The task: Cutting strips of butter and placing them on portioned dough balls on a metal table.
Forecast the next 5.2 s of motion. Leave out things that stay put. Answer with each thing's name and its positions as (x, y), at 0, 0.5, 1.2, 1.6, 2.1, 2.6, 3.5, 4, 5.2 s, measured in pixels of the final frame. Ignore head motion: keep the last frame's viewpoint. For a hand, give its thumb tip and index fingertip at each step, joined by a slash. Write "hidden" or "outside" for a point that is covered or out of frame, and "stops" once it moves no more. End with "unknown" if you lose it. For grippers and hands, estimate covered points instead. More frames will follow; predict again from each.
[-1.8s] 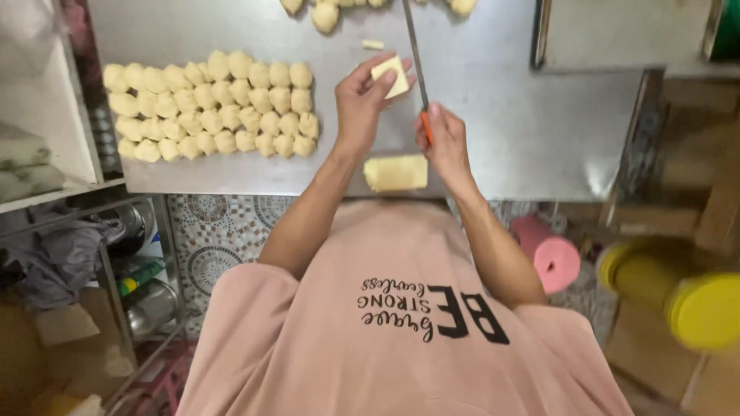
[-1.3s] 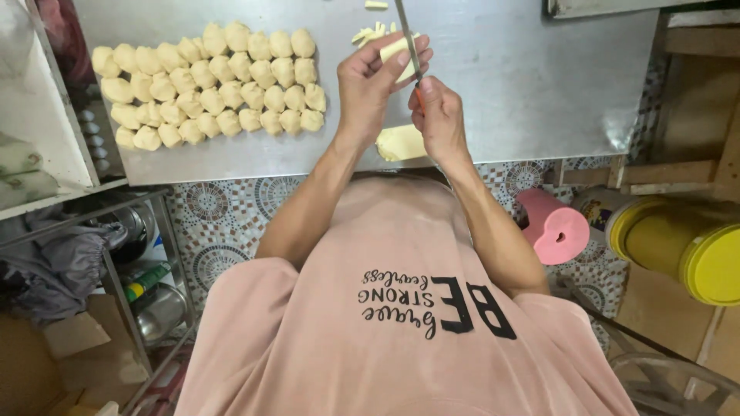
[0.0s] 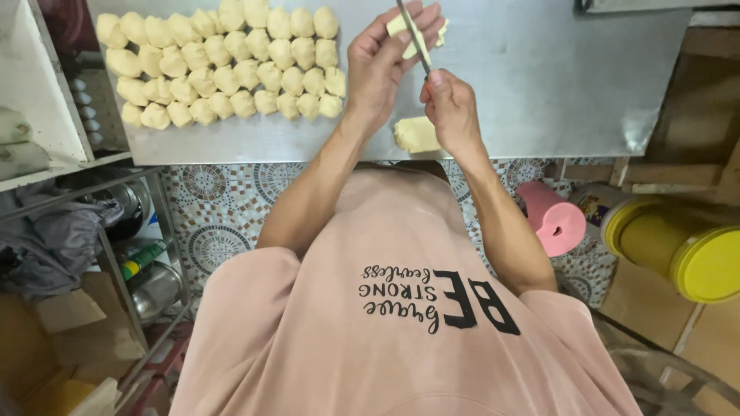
orange-handled knife: (416, 40) (438, 37) (443, 56) (411, 70) (411, 61) (390, 60) (654, 404) outside (522, 216)
butter slice: (405, 35) (434, 25) (407, 48) (401, 58) (404, 54) (386, 57) hidden hidden hidden
left hand: (412, 33)/(421, 6) (448, 29)/(449, 8) (411, 44)/(413, 27) (403, 60)/(410, 37) (405, 57)/(412, 31) (391, 66)/(390, 36) (396, 42)/(387, 0) (380, 21)/outside (428, 151)/(441, 114)
right hand: (436, 72)/(427, 100) (469, 53)/(460, 101) (456, 81)/(438, 105) (424, 95)/(407, 117) (430, 96)/(420, 113) (416, 98)/(415, 116) (699, 243)/(697, 252) (646, 382)/(633, 364) (507, 242)/(487, 247)

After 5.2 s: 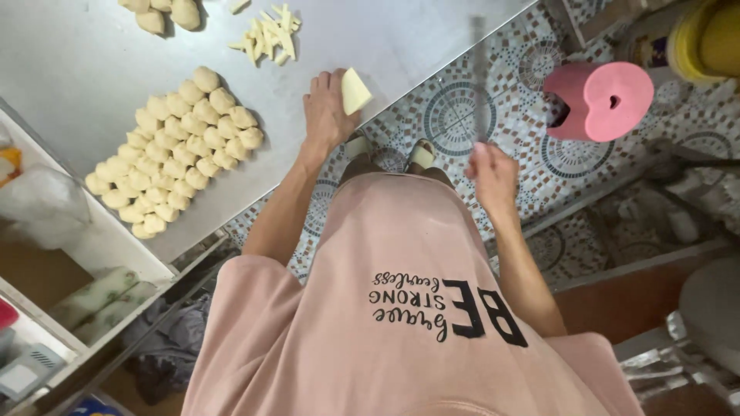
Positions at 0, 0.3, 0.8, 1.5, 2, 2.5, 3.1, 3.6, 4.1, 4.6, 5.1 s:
orange-handled knife: (480, 110) (392, 95) (376, 109) (375, 105) (373, 104) (396, 94) (354, 33) (254, 50) (258, 14) (268, 41) (316, 24)
butter slice: hidden hidden hidden (350, 28) (350, 28) (350, 28) (276, 98) (194, 79) (212, 35) (238, 63) (273, 40)
left hand: (358, 112)/(343, 72) (368, 111)/(341, 67) (369, 107)/(341, 69) (371, 104)/(341, 69) (370, 105)/(340, 67) (330, 66)/(318, 14) (273, 74)/(279, 65) (232, 51)/(230, 34) (243, 19)/(238, 4) (269, 45)/(253, 26) (305, 29)/(286, 29)
right hand: (480, 146)/(468, 163) (418, 152)/(405, 106) (406, 168)/(384, 115) (404, 158)/(384, 110) (399, 152)/(382, 109) (407, 121)/(396, 85) (371, 73)/(355, 34) (280, 68)/(293, 101) (285, 24)/(309, 51) (301, 52)/(316, 73) (331, 18)/(341, 60)

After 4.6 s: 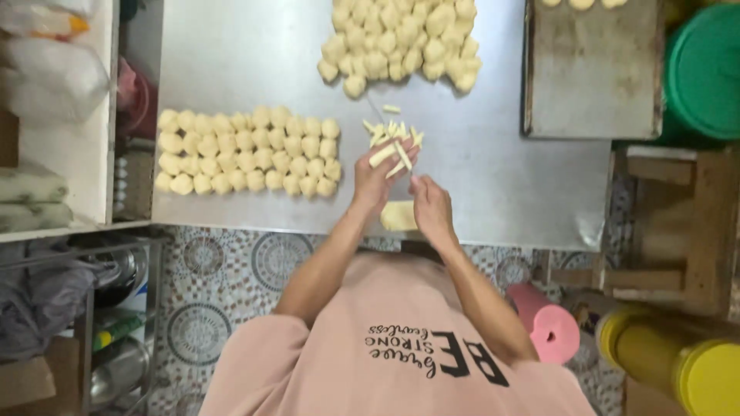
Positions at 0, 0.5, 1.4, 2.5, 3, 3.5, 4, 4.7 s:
orange-handled knife: (400, 154) (426, 162) (401, 131) (421, 151) (448, 158) (400, 160) (405, 158) (417, 146)
butter slice: (386, 159) (397, 151) (393, 146) (415, 141) (399, 151) (390, 161) (389, 156) (414, 147)
left hand: (401, 157)/(398, 138) (413, 156)/(399, 144) (404, 144)/(401, 132) (419, 148)/(414, 141) (394, 161)/(398, 150) (395, 157)/(396, 147) (397, 153)/(397, 139) (419, 148)/(424, 134)
right hand: (417, 177)/(411, 192) (439, 167)/(423, 193) (416, 163)/(403, 185) (436, 158)/(428, 186) (458, 173)/(440, 196) (408, 180)/(395, 198) (414, 176)/(405, 188) (429, 167)/(417, 185)

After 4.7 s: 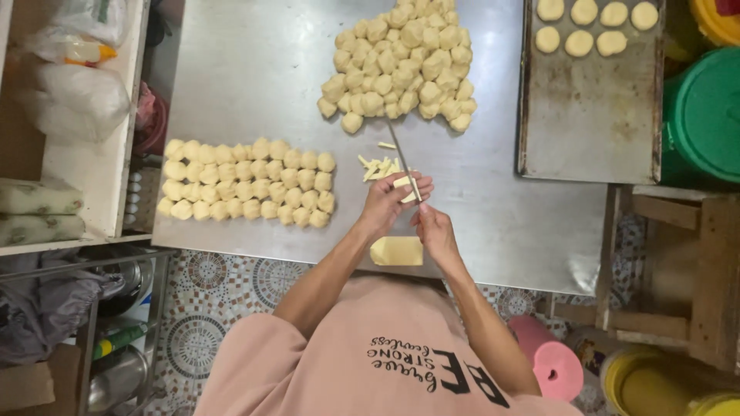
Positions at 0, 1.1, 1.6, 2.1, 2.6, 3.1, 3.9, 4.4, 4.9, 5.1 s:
orange-handled knife: (413, 183) (426, 205) (390, 204) (396, 190) (405, 190) (386, 193) (415, 198) (443, 268) (413, 282) (415, 276)
butter slice: (405, 188) (390, 184) (383, 204) (391, 189) (387, 189) (378, 190) (402, 189) hidden hidden hidden
left hand: (413, 186)/(419, 172) (395, 188)/(398, 181) (386, 205)/(390, 192) (394, 191)/(400, 175) (393, 188)/(397, 174) (385, 193)/(395, 178) (409, 186)/(402, 180) unknown
right hand: (424, 203)/(412, 220) (434, 224)/(417, 242) (399, 231)/(386, 247) (412, 220)/(403, 238) (416, 217)/(410, 230) (404, 221)/(399, 241) (428, 219)/(420, 241) (437, 297)/(440, 274) (408, 334)/(419, 292) (409, 332)/(419, 289)

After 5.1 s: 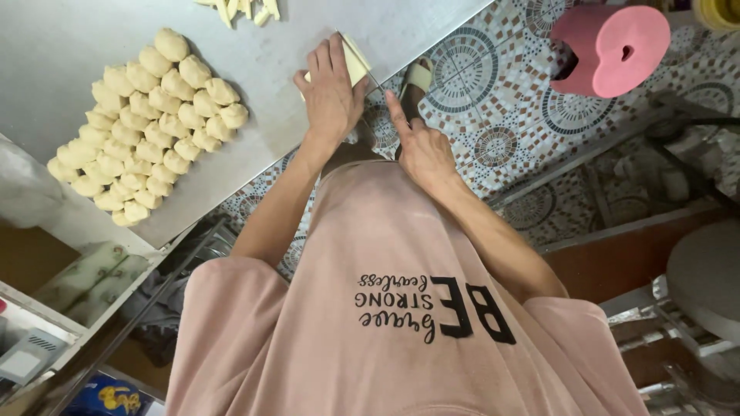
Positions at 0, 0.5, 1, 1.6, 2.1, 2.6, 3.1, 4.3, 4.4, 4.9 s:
orange-handled knife: (376, 83) (362, 76) (364, 97) (365, 96) (187, 137) (66, 165) (23, 72) (92, 82) (63, 103) (88, 6)
large butter block: (345, 66) (342, 66) (341, 70) (327, 85) stops
butter slice: hidden (355, 48) (355, 48) (322, 25) (248, 52) (220, 65) (212, 36) (219, 32) (208, 30) (221, 15)
left hand: (365, 79)/(335, 35) (364, 77)/(334, 35) (366, 82)/(337, 36) (326, 17)/(313, 12) (252, 48)/(243, 35) (228, 52)/(218, 37) (211, 15)/outside (227, 20)/outside (227, 24)/outside (236, 8)/outside
right hand: (413, 145)/(389, 94) (408, 142)/(386, 90) (405, 123)/(391, 82) (432, 72)/(394, 38) (324, 64)/(321, 13) (272, 59)/(283, 82) (264, 20)/(289, 50) (277, 18)/(303, 32) (273, 24)/(303, 51) (286, 3)/(310, 24)

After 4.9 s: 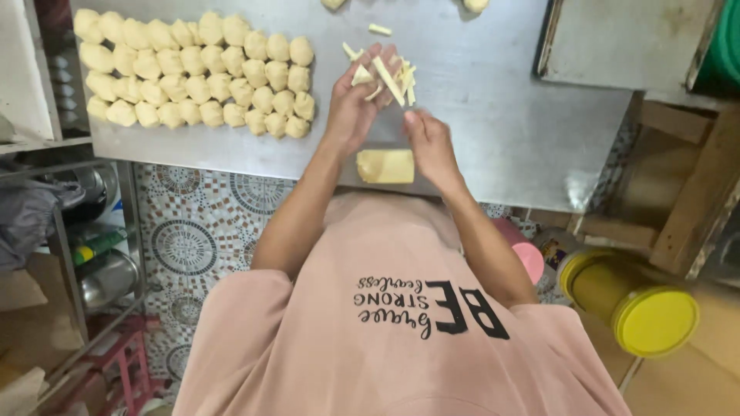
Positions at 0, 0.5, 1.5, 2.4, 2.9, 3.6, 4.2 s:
orange-handled knife: (391, 86) (469, 68) (324, 161) (444, 162) (355, 132) hidden hidden
butter slice: (365, 80) (369, 79) (359, 108) hidden hidden hidden hidden
left hand: (378, 86)/(382, 46) (386, 82)/(377, 67) (365, 115)/(374, 93) (336, 76)/(357, 49) (57, 82)/(96, 77) outside outside
right hand: (408, 111)/(405, 129) (445, 100)/(431, 133) (380, 142)/(371, 161) (478, 173)/(494, 168) (184, 101)/(189, 75) outside outside

